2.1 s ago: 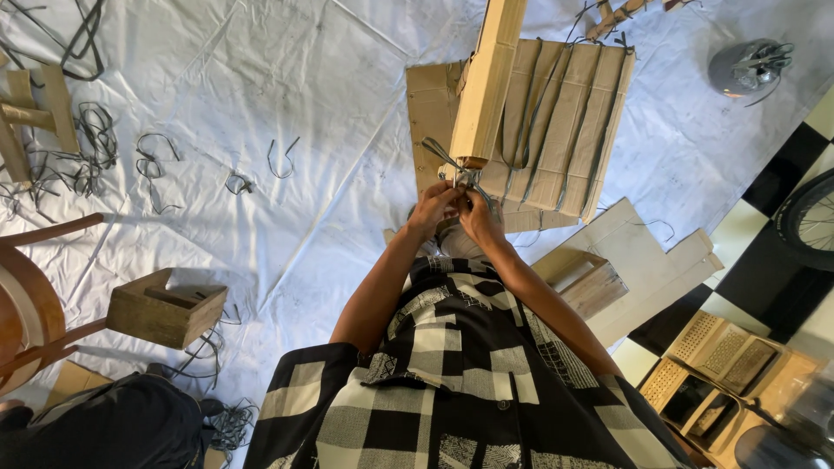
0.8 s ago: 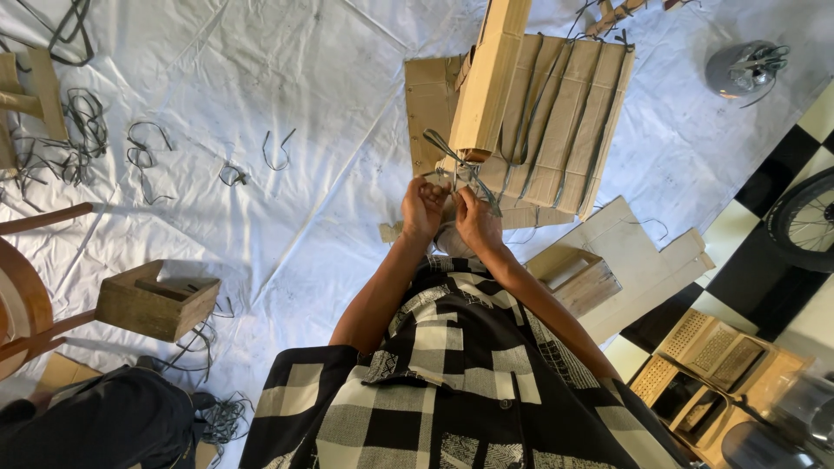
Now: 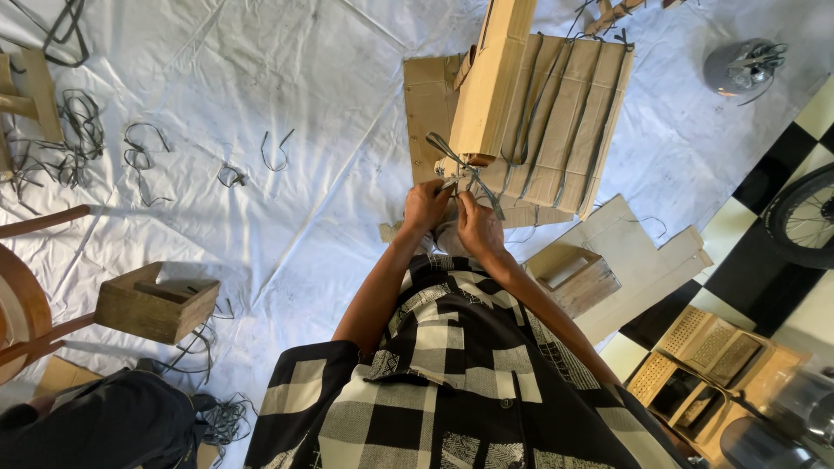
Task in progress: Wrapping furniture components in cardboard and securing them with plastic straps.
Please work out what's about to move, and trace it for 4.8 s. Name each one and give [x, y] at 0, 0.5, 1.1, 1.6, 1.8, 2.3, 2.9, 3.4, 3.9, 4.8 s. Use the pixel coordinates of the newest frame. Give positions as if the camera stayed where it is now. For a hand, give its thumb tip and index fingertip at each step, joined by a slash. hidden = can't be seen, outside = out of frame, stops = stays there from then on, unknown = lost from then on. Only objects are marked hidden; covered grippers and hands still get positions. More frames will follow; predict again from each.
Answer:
left hand: [452, 189]/[445, 195] [446, 164]/[445, 174] [429, 140]/[428, 157] [427, 133]/[425, 151] [425, 136]/[424, 152] [447, 207]/[448, 221] [449, 192]/[442, 182] [460, 182]/[458, 183] [442, 189]/[461, 181] [444, 179]/[445, 171]
right hand: [461, 203]/[456, 203] [466, 201]/[466, 196] [485, 195]/[480, 192] [485, 197]/[480, 192] [483, 198]/[478, 193] [458, 196]/[451, 185] [457, 196]/[451, 193] [466, 191]/[460, 195] stops

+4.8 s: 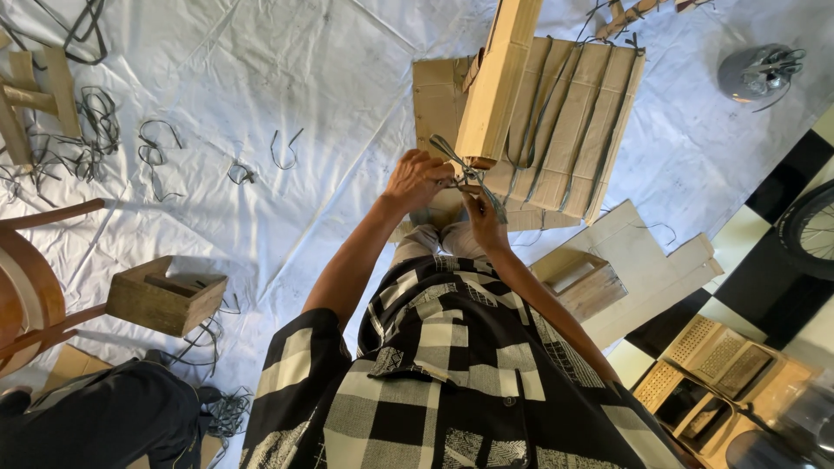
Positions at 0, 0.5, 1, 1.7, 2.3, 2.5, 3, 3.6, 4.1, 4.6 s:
left hand: [447, 181]/[448, 173] [449, 158]/[447, 158] [445, 154]/[443, 161] [448, 189]/[453, 177] [466, 182]/[462, 177] [469, 182]/[467, 178] [475, 182]/[473, 182] [471, 195]/[461, 194] [464, 187]/[455, 182] [449, 215]/[442, 213]
right hand: [464, 196]/[462, 194] [478, 206]/[477, 203] [476, 214]/[474, 208] [469, 224]/[474, 229] [469, 222]/[473, 227] [469, 223]/[472, 228] [470, 226]/[474, 233] [464, 218]/[468, 221] [485, 238]/[485, 238] [499, 232]/[498, 232]

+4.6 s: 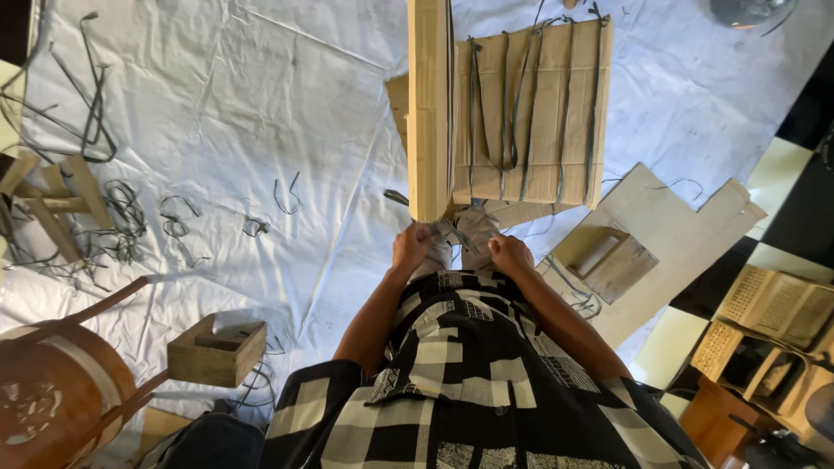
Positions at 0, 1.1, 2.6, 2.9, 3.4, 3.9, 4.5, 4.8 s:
long grey plastic strap: [511, 137] [518, 135] outside outside [467, 6] [466, 29] [478, 67] [472, 97]
left hand: [436, 238]/[429, 236] [404, 211]/[391, 215] outside outside [401, 33]/[404, 38] [438, 51]/[437, 58] [411, 140]/[410, 141] [450, 163]/[446, 160]
right hand: [490, 243]/[491, 241] [502, 177]/[498, 167] outside outside [490, 16]/[496, 37] [480, 74]/[482, 89] [497, 154]/[492, 157] [488, 180]/[482, 180]

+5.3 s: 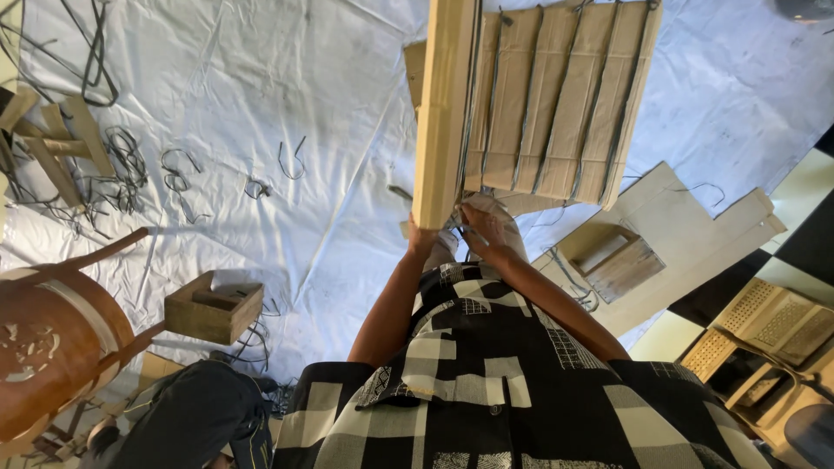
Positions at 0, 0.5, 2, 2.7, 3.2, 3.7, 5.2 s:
long grey plastic strap: [464, 143] [454, 235] [440, 243] [437, 216] [438, 214] [438, 223] [444, 213]
left hand: [442, 207]/[438, 200] [434, 220]/[440, 224] [454, 210]/[446, 211] [445, 225]/[445, 231] [441, 236]/[442, 242] [438, 244]/[437, 242] [441, 206]/[443, 208]
right hand: [465, 215]/[460, 214] [458, 241]/[463, 240] [442, 270]/[444, 267] [440, 229]/[443, 222] [429, 221]/[434, 224] [444, 234]/[438, 224] [445, 230]/[454, 236]

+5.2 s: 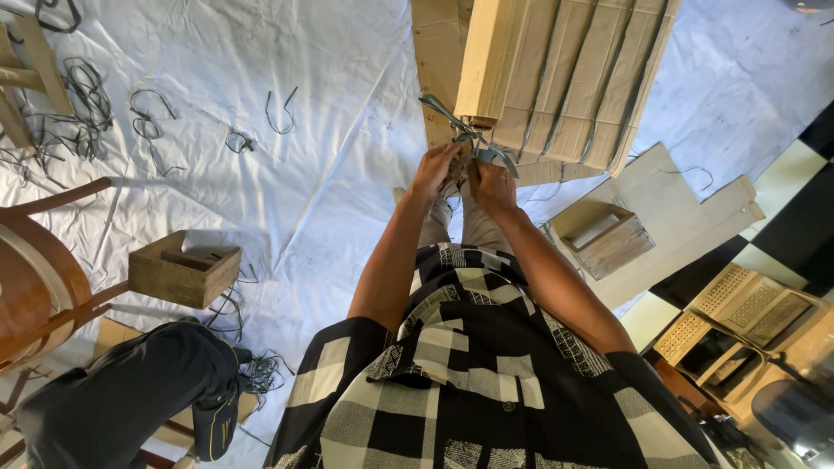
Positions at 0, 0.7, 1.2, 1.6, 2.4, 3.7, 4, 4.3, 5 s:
left hand: [460, 146]/[460, 151] [460, 168]/[459, 163] [440, 173]/[432, 186] [413, 145]/[419, 165] [392, 123]/[401, 133] [446, 150]/[454, 136] [446, 150]/[453, 139] [467, 169]/[461, 175] [470, 180]/[462, 190]
right hand: [466, 168]/[474, 176] [461, 166]/[467, 174] [463, 174]/[469, 181] [456, 172]/[457, 171] [497, 158]/[495, 149] [476, 142]/[478, 142] [476, 150]/[476, 145] [472, 152]/[469, 150] [463, 158]/[464, 150]

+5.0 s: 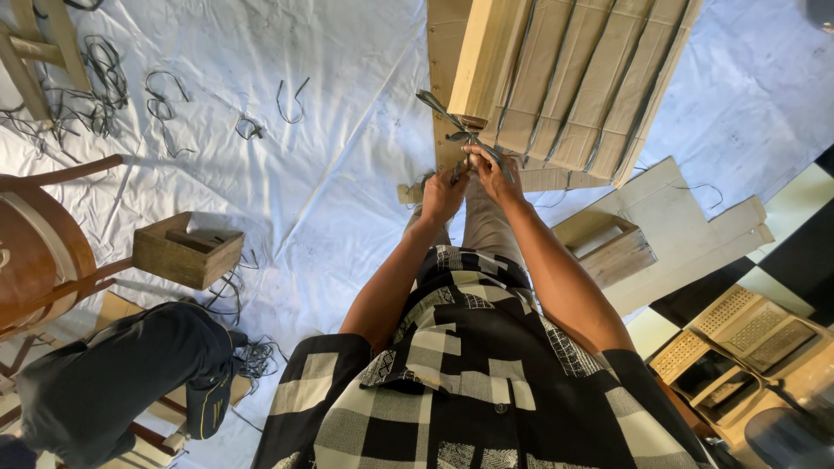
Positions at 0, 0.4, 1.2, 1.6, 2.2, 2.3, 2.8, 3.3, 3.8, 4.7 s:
long grey plastic strap: [463, 158] [455, 159] [463, 147] [468, 139] [466, 139] [465, 139] [464, 141] stops
left hand: [471, 177]/[463, 186] [459, 175]/[457, 172] [467, 144]/[464, 145] [468, 139]/[468, 143] [466, 139]/[468, 142] [468, 141]/[470, 141] [454, 150]/[469, 142] [460, 143]/[465, 142] [458, 151]/[460, 150] [461, 146]/[462, 152]

